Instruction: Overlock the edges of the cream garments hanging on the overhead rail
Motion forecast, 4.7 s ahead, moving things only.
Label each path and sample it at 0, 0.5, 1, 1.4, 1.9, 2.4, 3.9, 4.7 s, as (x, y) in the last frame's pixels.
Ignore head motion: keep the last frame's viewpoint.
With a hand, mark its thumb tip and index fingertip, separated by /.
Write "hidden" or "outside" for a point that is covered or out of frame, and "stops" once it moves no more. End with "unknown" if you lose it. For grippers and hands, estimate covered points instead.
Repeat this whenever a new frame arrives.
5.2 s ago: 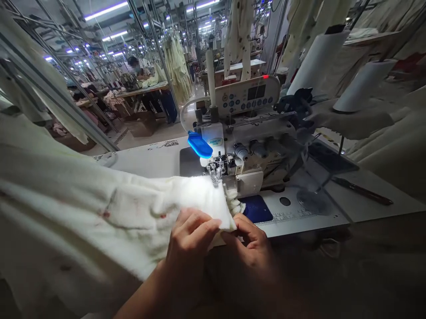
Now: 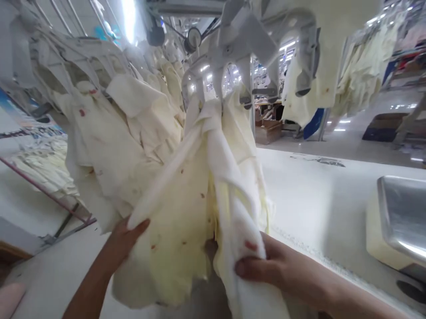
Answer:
cream garment with red print: (203, 213) (165, 194) (246, 200) (277, 195) (318, 196) (316, 204) (332, 209) (346, 207)
right hand: (228, 269)/(219, 261) (221, 201)/(210, 207) (384, 279)/(388, 297) outside outside outside outside outside

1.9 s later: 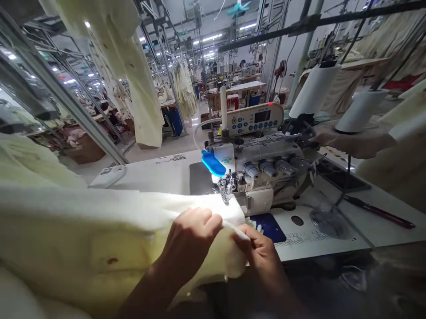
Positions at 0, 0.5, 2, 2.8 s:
cream garment with red print: (113, 244) (133, 238) (136, 243) (146, 231)
left hand: (217, 220)/(213, 234) (214, 208)/(211, 214) (236, 271)/(243, 259) (217, 237)/(231, 220)
right hand: (232, 234)/(228, 246) (235, 225)/(233, 219) (248, 273)/(249, 294) (246, 233)/(239, 232)

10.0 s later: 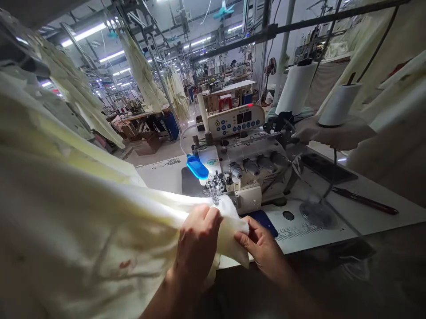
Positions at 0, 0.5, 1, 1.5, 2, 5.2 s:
cream garment with red print: (100, 230) (112, 222) (110, 226) (113, 230) (113, 234) hidden
left hand: (215, 216)/(215, 226) (203, 203)/(199, 210) (201, 198)/(199, 205) (215, 242)/(224, 236) (222, 266)/(227, 256) unknown
right hand: (234, 230)/(235, 232) (224, 216)/(229, 215) (224, 208)/(219, 202) (221, 236)/(224, 231) (231, 257)/(231, 269) unknown

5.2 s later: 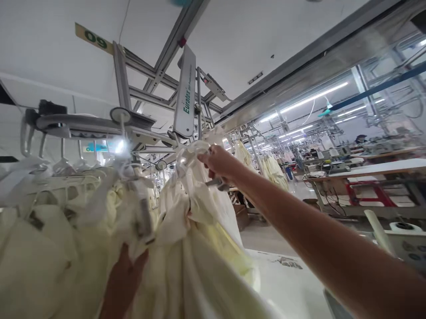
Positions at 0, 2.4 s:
cream garment with red print: (200, 261) (221, 154)
cream garment with red print: (100, 257) (194, 302)
grey plastic clip hanger: (203, 164) (202, 113)
left hand: (142, 248)/(130, 241) (147, 269)/(149, 269)
right hand: (196, 154)/(201, 157) (232, 196)/(238, 186)

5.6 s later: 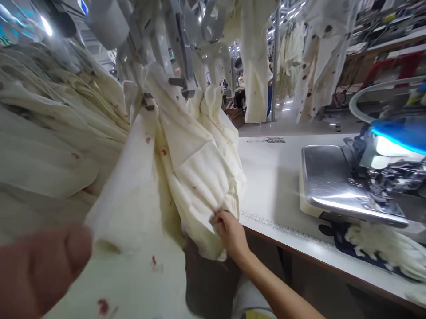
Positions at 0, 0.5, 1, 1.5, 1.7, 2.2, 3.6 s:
cream garment with red print: (173, 186) (175, 189) (203, 181) (228, 163) (230, 167) (255, 169) (255, 169)
right hand: (221, 222)/(215, 221) (189, 236)/(188, 222) (338, 232)/(345, 250) (419, 211)/(407, 215) (414, 206)/(406, 206) (417, 229)/(391, 241) (410, 250)/(409, 227)

